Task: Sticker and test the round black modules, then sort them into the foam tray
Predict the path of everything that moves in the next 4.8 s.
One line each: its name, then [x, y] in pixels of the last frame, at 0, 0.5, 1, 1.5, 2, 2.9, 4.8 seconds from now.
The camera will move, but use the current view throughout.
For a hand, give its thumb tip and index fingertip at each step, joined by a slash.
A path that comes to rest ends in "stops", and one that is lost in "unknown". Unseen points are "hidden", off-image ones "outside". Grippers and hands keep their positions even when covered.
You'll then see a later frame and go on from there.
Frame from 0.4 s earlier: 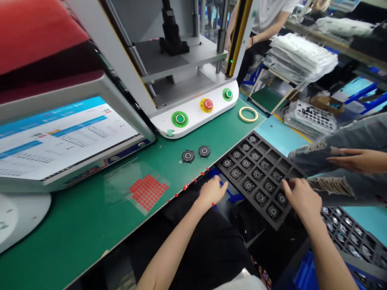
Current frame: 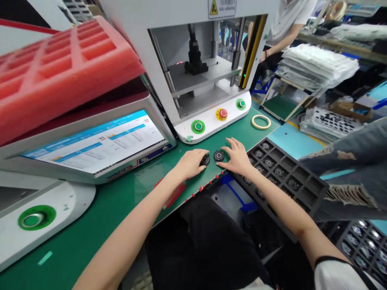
round black module: [205, 160] [207, 161] [229, 185] [240, 186] hidden hidden hidden
round black module: [219, 155] [258, 153] [277, 153] stops
left hand: [204, 166]/[209, 153] [208, 168]/[208, 155] [228, 189]/[223, 186] [238, 190]/[239, 192] [223, 207]/[225, 198] [170, 270]/[171, 259] unknown
right hand: [216, 163]/[219, 150] [252, 155]/[255, 148] [270, 151]/[275, 152] [241, 192]/[239, 191] unknown

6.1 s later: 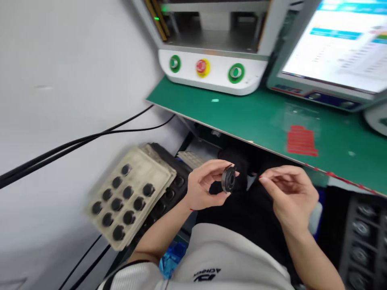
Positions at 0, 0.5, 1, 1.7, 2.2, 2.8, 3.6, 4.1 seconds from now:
round black module: [229, 179] [300, 205] [300, 200] [294, 195] [294, 181] [287, 184] [312, 192] [339, 202]
small red sticker: hidden [341, 210] [327, 201] [315, 195] [314, 169] hidden hidden hidden
small red sticker: hidden hidden hidden hidden [239, 196] [249, 219] hidden hidden
left hand: [232, 197]/[230, 167] [287, 212]/[308, 191] [287, 208]/[306, 192] [280, 203]/[296, 190] [276, 188]/[292, 174] [287, 184]/[285, 189] [298, 199]/[306, 193] [309, 207]/[320, 197]
right hand: [260, 176]/[274, 172] [304, 210]/[336, 223] [299, 208]/[332, 223] [290, 204]/[314, 210] [324, 189]/[318, 196] [305, 193]/[311, 196] [293, 193]/[298, 182] [311, 192]/[315, 191]

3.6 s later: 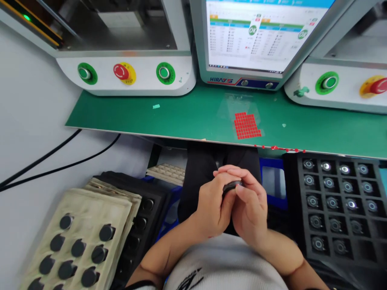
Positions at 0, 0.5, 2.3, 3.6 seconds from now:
round black module: [232, 188] [241, 192] [244, 202] [209, 123]
small red sticker: hidden hidden [238, 183] [210, 119]
small red sticker: hidden hidden [196, 220] [215, 181]
left hand: [236, 191]/[243, 182] [245, 196]/[253, 182] [239, 180]/[252, 202] [213, 149]/[220, 165]
right hand: [233, 187]/[230, 176] [244, 181]/[243, 181] [243, 210]/[261, 193] [220, 186]/[232, 183]

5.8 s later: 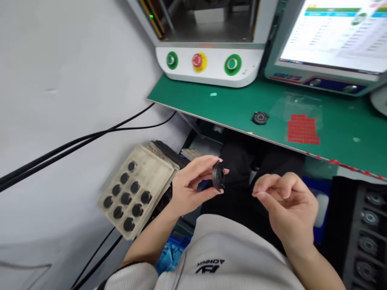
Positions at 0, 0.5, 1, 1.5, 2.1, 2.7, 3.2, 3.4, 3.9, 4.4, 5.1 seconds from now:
round black module: [218, 176] [271, 185] [267, 181] [265, 180] [275, 162] [276, 167] [282, 174] [287, 177] [272, 155] [287, 146] [293, 143]
small red sticker: [256, 193] [273, 202] [267, 198] [267, 193] [265, 155] [279, 164] [291, 172] [294, 176] [308, 181] [366, 171] hidden
left hand: [223, 194]/[217, 161] [265, 198]/[283, 170] [263, 192]/[288, 172] [261, 188]/[286, 174] [259, 156]/[283, 156] [273, 164]/[281, 170] [279, 180]/[292, 170] [281, 182]/[294, 170] [264, 163]/[267, 155] [271, 155]/[267, 149] [288, 150]/[287, 148]
right hand: [257, 192]/[282, 201] [270, 201]/[306, 208] [264, 197]/[298, 201] [265, 192]/[297, 197] [305, 172]/[313, 179] [295, 176]/[304, 178] [290, 187]/[306, 179] [294, 193]/[302, 190] [308, 182]/[333, 196] [365, 168]/[368, 183] outside

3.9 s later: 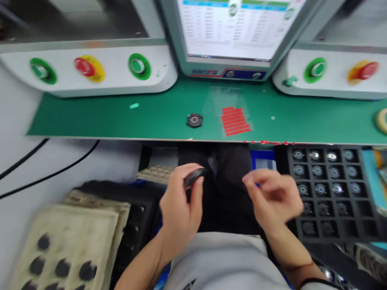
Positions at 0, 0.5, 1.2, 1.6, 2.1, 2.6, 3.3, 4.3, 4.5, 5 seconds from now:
round black module: [194, 177] [202, 162] [217, 152] [237, 130] [238, 129] [238, 129] [223, 128] [249, 192] stops
small red sticker: [244, 180] [286, 143] hidden hidden hidden hidden hidden hidden hidden hidden
small red sticker: hidden hidden hidden [233, 108] [233, 108] [235, 108] [250, 119] [260, 198] [258, 202] [257, 202]
left hand: [201, 179]/[200, 170] [209, 163]/[206, 156] [223, 151]/[224, 149] [241, 130]/[245, 124] [240, 130]/[243, 125] [240, 130]/[243, 125] [219, 129]/[231, 115] [248, 215]/[249, 169] [250, 215]/[252, 170] [248, 214]/[256, 172]
right hand: [245, 180]/[263, 189] [285, 142]/[290, 151] [294, 131]/[306, 130] [238, 107]/[234, 105] [237, 106]/[233, 107] [238, 106]/[233, 105] [249, 115]/[261, 111] [263, 196]/[281, 197] [259, 200]/[283, 201] [254, 198]/[280, 199]

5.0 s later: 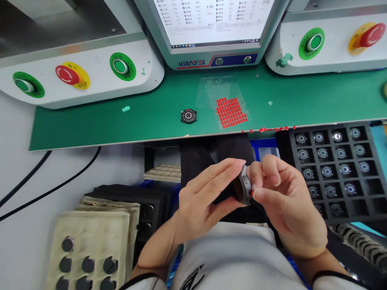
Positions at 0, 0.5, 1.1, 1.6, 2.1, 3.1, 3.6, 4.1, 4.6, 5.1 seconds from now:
round black module: [244, 184] [220, 167] [216, 179] [225, 182] [234, 185] [232, 190] [226, 175] [237, 141] [234, 141] [250, 112]
small red sticker: [252, 193] [219, 162] [220, 174] hidden hidden [229, 174] hidden hidden hidden hidden
left hand: [245, 205]/[246, 164] [217, 178]/[232, 151] [221, 179]/[230, 177] [231, 189]/[238, 173] [237, 191]/[244, 172] [229, 173]/[239, 181] [225, 159]/[237, 171] [192, 122]/[188, 108] [193, 122]/[190, 111] [195, 111]/[194, 109]
right hand: [247, 190]/[275, 188] [268, 170]/[266, 165] [231, 179]/[229, 164] [226, 184]/[220, 172] [237, 180]/[236, 174] [233, 214]/[266, 177] [222, 194]/[237, 173] [231, 156]/[252, 137] [230, 157]/[256, 131] [244, 121]/[243, 104]

